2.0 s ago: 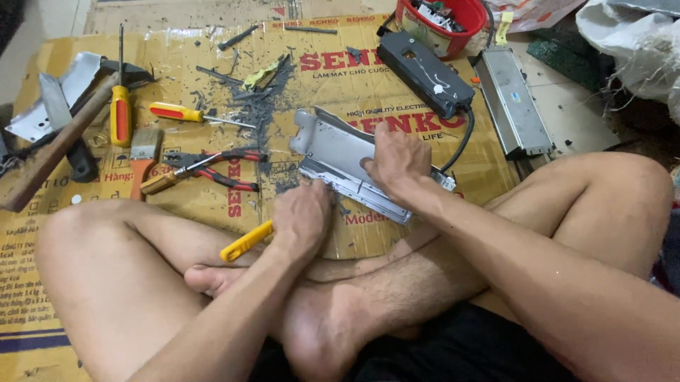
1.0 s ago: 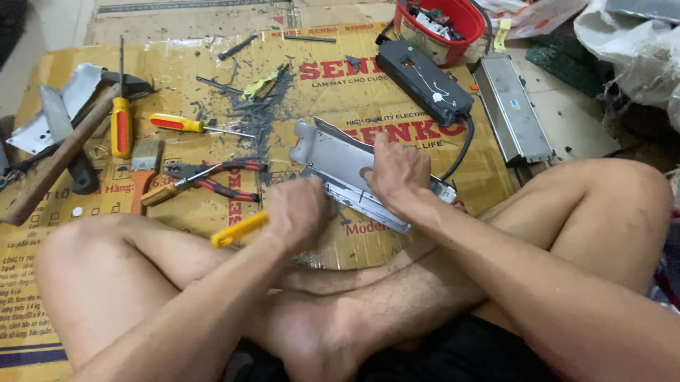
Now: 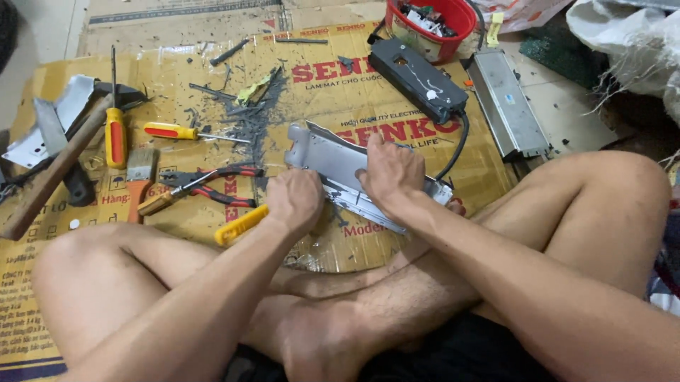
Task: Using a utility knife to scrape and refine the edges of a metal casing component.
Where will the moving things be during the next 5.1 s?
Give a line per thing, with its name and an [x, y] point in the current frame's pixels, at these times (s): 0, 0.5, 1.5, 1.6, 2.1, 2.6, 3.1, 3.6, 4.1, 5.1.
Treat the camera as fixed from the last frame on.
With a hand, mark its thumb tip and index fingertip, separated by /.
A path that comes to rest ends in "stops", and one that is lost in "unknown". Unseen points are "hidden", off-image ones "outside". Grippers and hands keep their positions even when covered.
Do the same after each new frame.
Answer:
yellow utility knife: [248, 222] [246, 223] [247, 213] [243, 211] [258, 218] [256, 237] [252, 239] [260, 234] [261, 214] [258, 207]
left hand: [301, 189]/[304, 201] [306, 191]/[305, 202] [320, 209]/[312, 207] [301, 179]/[298, 188] [321, 201]/[322, 206] [315, 201]/[318, 213] [318, 209]/[310, 210] [320, 201]/[321, 214] [318, 180]/[318, 191] [326, 183]/[316, 202]

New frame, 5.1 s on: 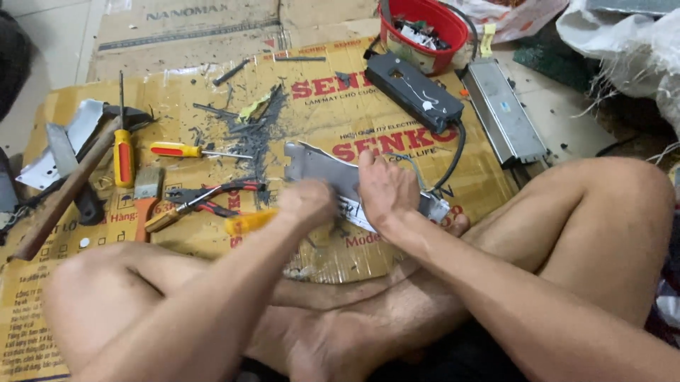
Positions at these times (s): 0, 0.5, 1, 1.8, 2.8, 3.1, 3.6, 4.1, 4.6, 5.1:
yellow utility knife: [258, 221] [274, 237] [265, 214] [245, 224] [207, 167] [245, 148] [226, 142] [244, 156] [233, 185] [238, 200]
left hand: [324, 194]/[315, 212] [335, 208]/[333, 217] [330, 187]/[321, 201] [313, 195]/[308, 203] [270, 184]/[275, 198] [298, 186]/[310, 185] [279, 181]/[295, 182] [300, 196]/[310, 197] [299, 195]/[300, 206] [306, 200]/[306, 210]
right hand: [364, 184]/[371, 163] [363, 183]/[372, 161] [368, 180]/[375, 159] [376, 176]/[372, 176] [400, 191]/[384, 174] [397, 192]/[384, 175] [395, 191]/[383, 172] [392, 192]/[384, 179] [391, 192]/[382, 182] [395, 192]/[386, 184]

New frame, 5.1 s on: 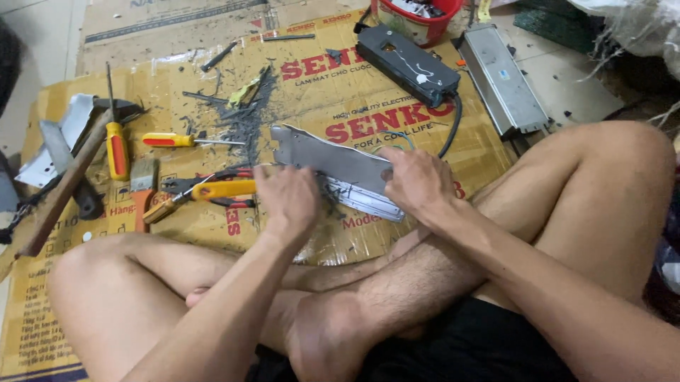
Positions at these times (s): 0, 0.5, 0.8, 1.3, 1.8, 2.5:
yellow utility knife: [233, 188] [247, 132] [240, 124] [261, 144] [235, 151] [218, 190]
left hand: [301, 185]/[302, 195] [299, 169]/[298, 173] [291, 166]/[304, 167] [324, 183]/[333, 182] [304, 179]/[313, 180] [283, 188]/[287, 195]

